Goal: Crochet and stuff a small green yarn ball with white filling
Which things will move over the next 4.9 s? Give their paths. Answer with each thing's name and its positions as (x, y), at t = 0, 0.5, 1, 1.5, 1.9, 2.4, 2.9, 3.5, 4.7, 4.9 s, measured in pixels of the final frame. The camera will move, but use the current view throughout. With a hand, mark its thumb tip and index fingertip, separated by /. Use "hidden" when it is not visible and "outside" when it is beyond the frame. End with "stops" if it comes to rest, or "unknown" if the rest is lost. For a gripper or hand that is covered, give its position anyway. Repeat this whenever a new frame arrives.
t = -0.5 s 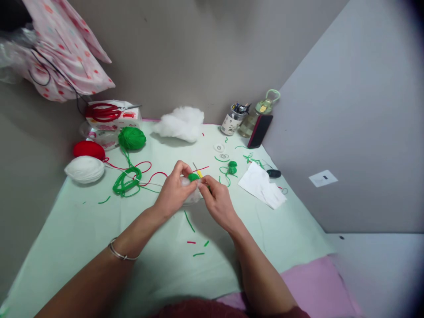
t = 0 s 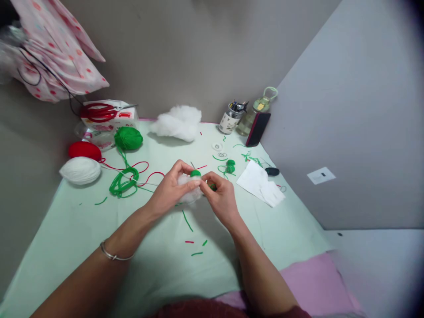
small green-handled metal snips: (210, 185) (208, 184) (206, 183) (203, 189) (209, 188) (205, 192) hidden hidden hidden hidden
left hand: (198, 179)/(192, 175) (190, 178)/(186, 176) (195, 175)/(188, 173) (198, 180)/(192, 175) (196, 179)/(194, 178) (195, 182)/(190, 182) stops
right hand: (199, 181)/(203, 188) (192, 186)/(193, 193) (197, 182)/(200, 183) (199, 183)/(202, 192) (197, 184)/(204, 192) (197, 193)/(201, 195) (200, 185)/(209, 195) (195, 186)/(201, 194) stops

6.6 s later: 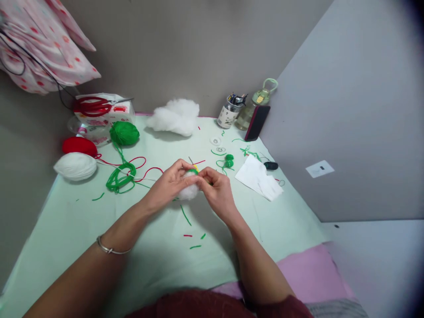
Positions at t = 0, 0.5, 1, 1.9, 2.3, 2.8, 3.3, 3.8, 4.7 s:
left hand: (199, 175)/(194, 172) (193, 174)/(187, 171) (191, 171)/(183, 170) (192, 176)/(184, 172) (197, 182)/(191, 173) (195, 177)/(190, 172) (196, 173)/(190, 171) (192, 176)/(185, 171) (195, 174)/(188, 171)
right hand: (196, 176)/(201, 184) (189, 180)/(194, 189) (195, 181)/(195, 177) (191, 175)/(198, 189) (193, 176)/(202, 185) (193, 176)/(202, 189) (198, 178)/(203, 186) (189, 183)/(193, 191) (196, 177)/(200, 188)

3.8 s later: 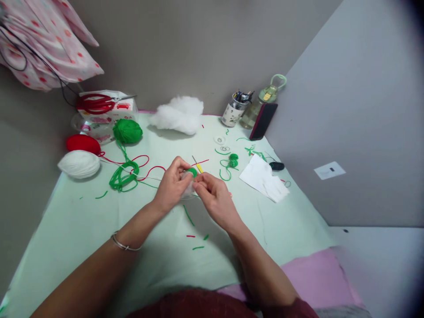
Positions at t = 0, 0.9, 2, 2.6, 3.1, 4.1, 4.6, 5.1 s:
small tuft of white stuffing: (188, 188) (192, 185) (194, 185) (192, 188) (188, 189) (189, 188) (197, 187) (189, 190)
small green-handled metal snips: (213, 182) (214, 182) (209, 189) (213, 185) (205, 193) (213, 187) (218, 184) (206, 191)
right hand: (193, 183)/(197, 192) (200, 177)/(203, 189) (200, 175)/(206, 187) (198, 178)/(204, 187) (193, 185)/(196, 192) (197, 185)/(199, 193) (201, 176)/(206, 187) (195, 184)/(198, 193)

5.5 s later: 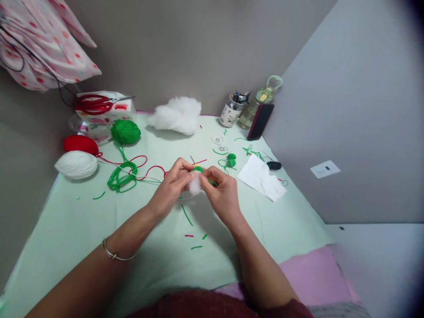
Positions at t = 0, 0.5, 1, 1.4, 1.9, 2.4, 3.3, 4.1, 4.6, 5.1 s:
small green crocheted ball: (198, 170) (191, 173) (196, 174) (204, 178) (207, 179) (210, 183) (211, 183) (198, 168) (194, 173) (192, 171)
small tuft of white stuffing: (194, 185) (188, 190) (188, 192) (201, 191) (209, 195) (210, 202) (210, 203) (194, 187) (193, 187) (190, 185)
small green-handled metal snips: (213, 183) (212, 188) (210, 194) hidden hidden hidden hidden (220, 183) (217, 183) (214, 183)
left hand: (198, 172)/(192, 173) (196, 173)/(188, 171) (197, 173)/(193, 165) (202, 180)/(218, 170) (206, 189)/(229, 176) (207, 191)/(236, 182) (205, 192)/(237, 190) (200, 170)/(200, 159) (196, 171)/(191, 171) (193, 170)/(189, 171)
right hand: (199, 176)/(205, 186) (194, 184)/(194, 193) (199, 189)/(197, 199) (215, 170)/(211, 186) (226, 171)/(214, 191) (230, 178)/(217, 195) (231, 185)/(220, 205) (209, 176)/(209, 180) (198, 182)/(200, 191) (200, 176)/(201, 180)

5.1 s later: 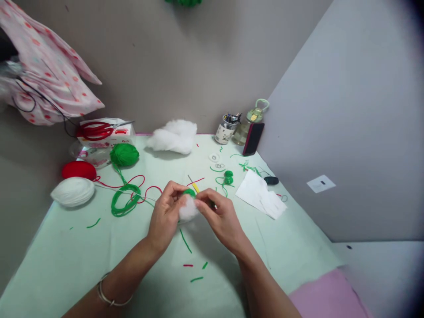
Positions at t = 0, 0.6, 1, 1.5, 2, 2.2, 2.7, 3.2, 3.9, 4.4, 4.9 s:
small green crocheted ball: (189, 193) (190, 194) (187, 195) (189, 193) (186, 193) (186, 192) (195, 193) (189, 195) (191, 194) (197, 195) (190, 198)
small tuft of white stuffing: (187, 208) (192, 209) (187, 208) (190, 206) (187, 207) (188, 205) (195, 206) (185, 212) (188, 206) (196, 202) (186, 199)
small green-handled metal snips: (211, 206) hidden hidden hidden (199, 199) (202, 202) (215, 204) (208, 212) (209, 207) stops
left hand: (190, 193)/(187, 194) (196, 198)/(189, 195) (188, 195)/(185, 196) (197, 197)/(188, 195) (189, 193)/(185, 193) (187, 193)/(185, 191) (197, 196)/(193, 195) (190, 194)/(186, 195) (192, 194)/(188, 191) (199, 198)/(193, 196) (191, 196)/(187, 195)
right hand: (197, 200)/(199, 203) (198, 201)/(199, 212) (191, 206)/(195, 214) (196, 200)/(199, 211) (196, 202)/(201, 213) (199, 196)/(202, 200) (199, 198)/(205, 210) (191, 203)/(192, 216) (194, 200)/(197, 211) (202, 197)/(201, 211) (189, 204)/(193, 218)

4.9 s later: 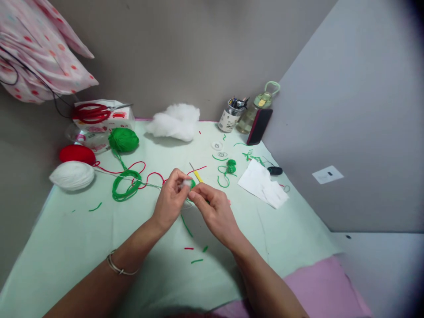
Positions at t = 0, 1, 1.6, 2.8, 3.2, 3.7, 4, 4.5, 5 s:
small tuft of white stuffing: (187, 185) (193, 184) (185, 183) (184, 185) (186, 187) (189, 185) (192, 189) (188, 192) (193, 192)
small green-handled metal snips: (209, 194) (211, 192) hidden hidden (200, 197) (199, 195) (201, 197) hidden hidden
left hand: (192, 183)/(188, 182) (201, 186)/(193, 187) (190, 186)/(186, 183) (193, 184)/(187, 181) (196, 184)/(186, 179) (196, 184)/(188, 177) (195, 182)/(193, 177) (192, 184)/(185, 179) (197, 185)/(188, 180)
right hand: (191, 191)/(194, 205) (198, 189)/(202, 199) (191, 190)/(195, 202) (190, 191)/(192, 203) (198, 186)/(203, 197) (194, 184)/(198, 197) (197, 184)/(200, 197) (192, 191)/(193, 201) (198, 189)/(197, 200)

